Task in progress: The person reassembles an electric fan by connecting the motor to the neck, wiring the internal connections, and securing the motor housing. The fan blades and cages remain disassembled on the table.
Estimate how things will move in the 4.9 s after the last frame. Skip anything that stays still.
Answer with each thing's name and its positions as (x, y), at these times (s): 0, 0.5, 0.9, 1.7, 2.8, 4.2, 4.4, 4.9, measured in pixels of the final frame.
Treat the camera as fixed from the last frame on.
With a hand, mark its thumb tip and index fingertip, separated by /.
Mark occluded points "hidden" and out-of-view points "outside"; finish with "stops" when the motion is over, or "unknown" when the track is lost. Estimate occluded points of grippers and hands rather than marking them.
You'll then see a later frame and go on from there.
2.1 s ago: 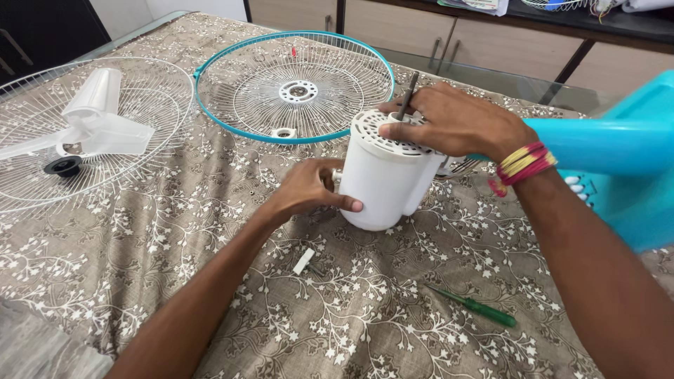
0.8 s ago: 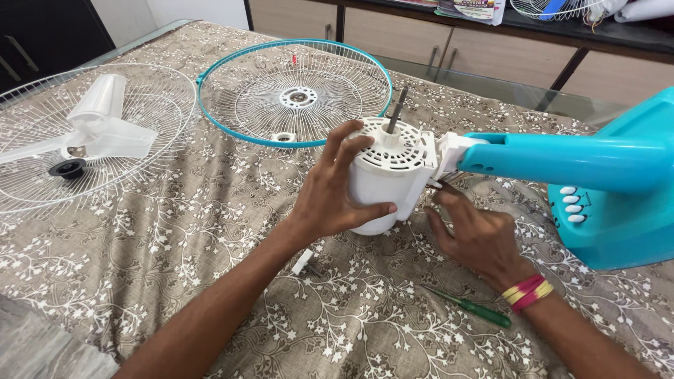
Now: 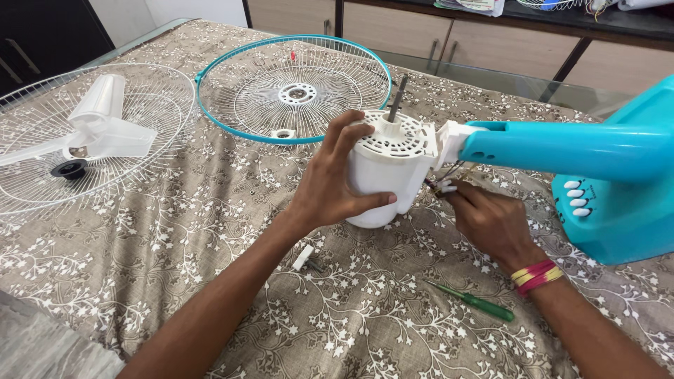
turquoise fan body with motor: (569, 149) (574, 147) (574, 147) (581, 153) (572, 184) (543, 196) (548, 202) (549, 210)
white plastic motor cover: (385, 183) (384, 180) (383, 178) (378, 199) (380, 150) (372, 169) stops
left hand: (393, 200)/(368, 129) (391, 195)/(367, 125) (390, 195)/(366, 124) (384, 194)/(360, 127) (379, 220)/(367, 154) (338, 156)/(325, 150) (365, 160)/(350, 173) (362, 159)/(335, 143)
right hand: (453, 201)/(446, 194) (456, 205)/(450, 194) (455, 206)/(448, 190) (501, 150)/(467, 153) (532, 179)/(493, 174) (455, 240)/(485, 247) (402, 243)/(404, 183) (411, 232)/(394, 200)

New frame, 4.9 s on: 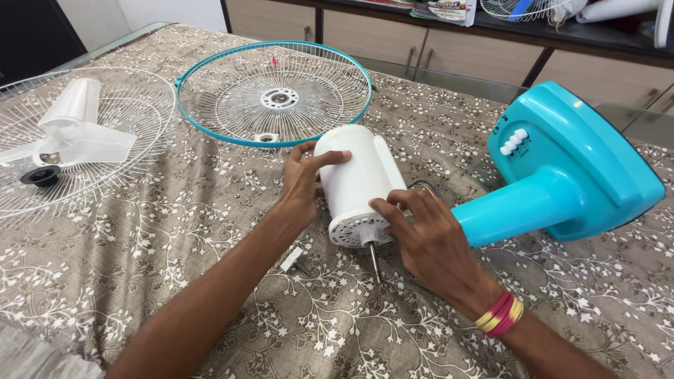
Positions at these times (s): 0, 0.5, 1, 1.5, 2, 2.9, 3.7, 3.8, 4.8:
turquoise fan body with motor: (521, 207) (518, 207) (513, 210) (511, 206) (507, 205) (525, 217) (535, 201) (535, 198) (558, 187)
white plastic motor cover: (356, 174) (358, 177) (358, 188) (358, 196) (333, 161) (213, 168) stops
left hand: (344, 160)/(318, 145) (320, 167)/(334, 145) (321, 177)/(327, 157) (310, 194)/(329, 145) (293, 156)/(301, 122) (380, 209)/(331, 154) (381, 216)/(362, 172) (381, 212)/(359, 155) (380, 230)/(390, 220)
right hand: (393, 231)/(376, 200) (402, 233)/(385, 204) (392, 241)/(386, 212) (396, 246)/(395, 228) (394, 243)/(394, 221) (397, 267)/(398, 244) (469, 253)/(458, 201) (466, 251)/(457, 197) (465, 201)/(465, 155)

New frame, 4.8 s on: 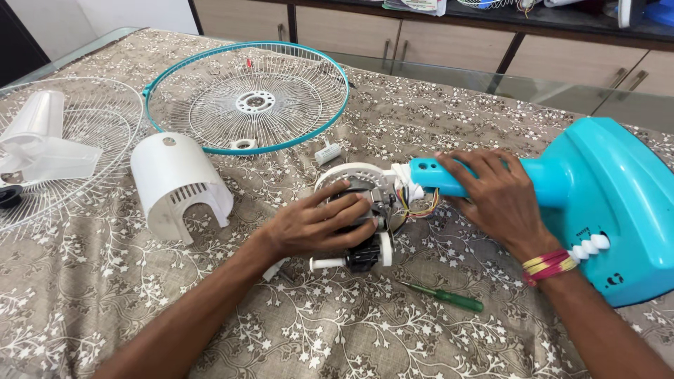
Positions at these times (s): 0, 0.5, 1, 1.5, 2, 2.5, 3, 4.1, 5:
turquoise fan body with motor: (532, 181) (521, 183) (508, 183) (508, 184) (510, 185) (509, 185) (512, 186) stops
left hand: (360, 235)/(369, 225) (347, 240)/(374, 230) (319, 247)/(372, 213) (401, 225)/(400, 213) (380, 215)/(383, 210) (388, 237)/(413, 228) (396, 230)/(402, 196) (394, 257)/(396, 252) (404, 239)/(401, 233)
right hand: (444, 200)/(440, 154) (442, 190)/(441, 161) (392, 218)/(398, 198) (408, 222)/(410, 213) (424, 236)/(426, 225) (430, 235)/(432, 225) (429, 237)/(430, 231) (451, 208)/(457, 206) (434, 223)/(439, 223)

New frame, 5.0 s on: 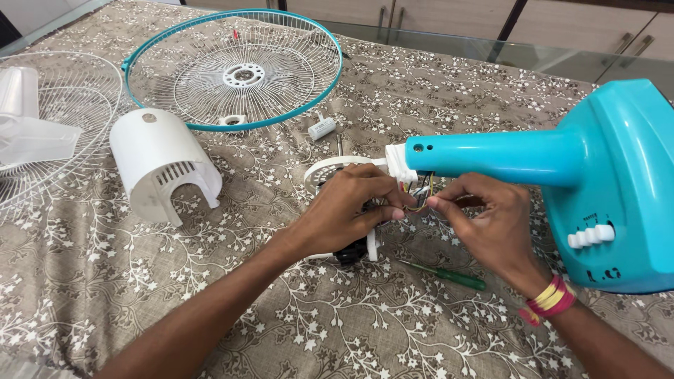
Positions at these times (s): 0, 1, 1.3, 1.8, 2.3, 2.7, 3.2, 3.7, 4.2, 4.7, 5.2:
left hand: (403, 219)/(399, 213) (399, 211)/(394, 202) (394, 208)/(389, 201) (400, 212)/(394, 202) (403, 214)/(395, 207) (399, 209)/(390, 200) (395, 198)/(388, 192) (391, 193)/(387, 189) (394, 195)/(387, 188) (390, 188)/(385, 183) (381, 176)/(377, 177)
right hand: (435, 201)/(440, 201) (426, 279)/(409, 290) (443, 245)/(426, 254) (456, 147)/(444, 151) (418, 186)/(412, 173) (411, 192)/(411, 185) (433, 162)/(427, 167) (409, 178)/(404, 163) (408, 181)/(406, 179) (412, 175)/(408, 178) (413, 176)/(408, 168)

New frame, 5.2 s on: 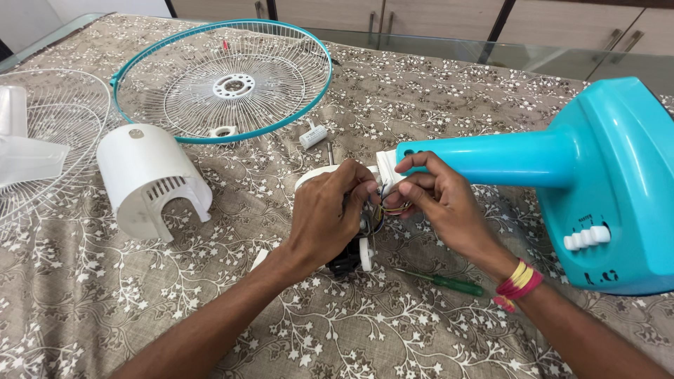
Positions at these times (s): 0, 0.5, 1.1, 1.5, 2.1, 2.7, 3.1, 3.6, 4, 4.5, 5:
left hand: (372, 184)/(368, 185) (376, 186)/(370, 185) (379, 213)/(379, 200) (366, 215)/(378, 196) (381, 205)/(380, 192) (388, 205)/(392, 195) (389, 212)/(389, 202) (391, 209)/(393, 202) (390, 211)/(388, 203) (382, 207)/(383, 203) (383, 206)/(383, 207)
right hand: (405, 183)/(400, 174) (401, 186)/(389, 185) (405, 188)/(395, 175) (401, 199)/(400, 189) (406, 199)/(407, 195) (403, 207)/(402, 200) (408, 199)/(404, 194) (402, 203)/(402, 189) (398, 203)/(403, 176) (396, 206)/(411, 183) (411, 202)/(398, 192)

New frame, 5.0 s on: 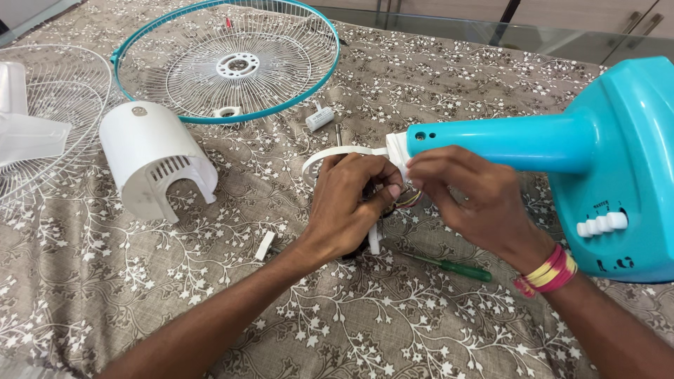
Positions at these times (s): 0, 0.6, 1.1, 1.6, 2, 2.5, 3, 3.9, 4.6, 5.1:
right hand: (425, 185)/(413, 174) (424, 192)/(413, 184) (414, 192)/(421, 190) (421, 187)/(424, 201) (415, 193)/(411, 200) (410, 200)/(411, 188) (407, 201)/(415, 182) (416, 188)/(416, 195) (419, 185)/(411, 197) (423, 206)/(417, 179)

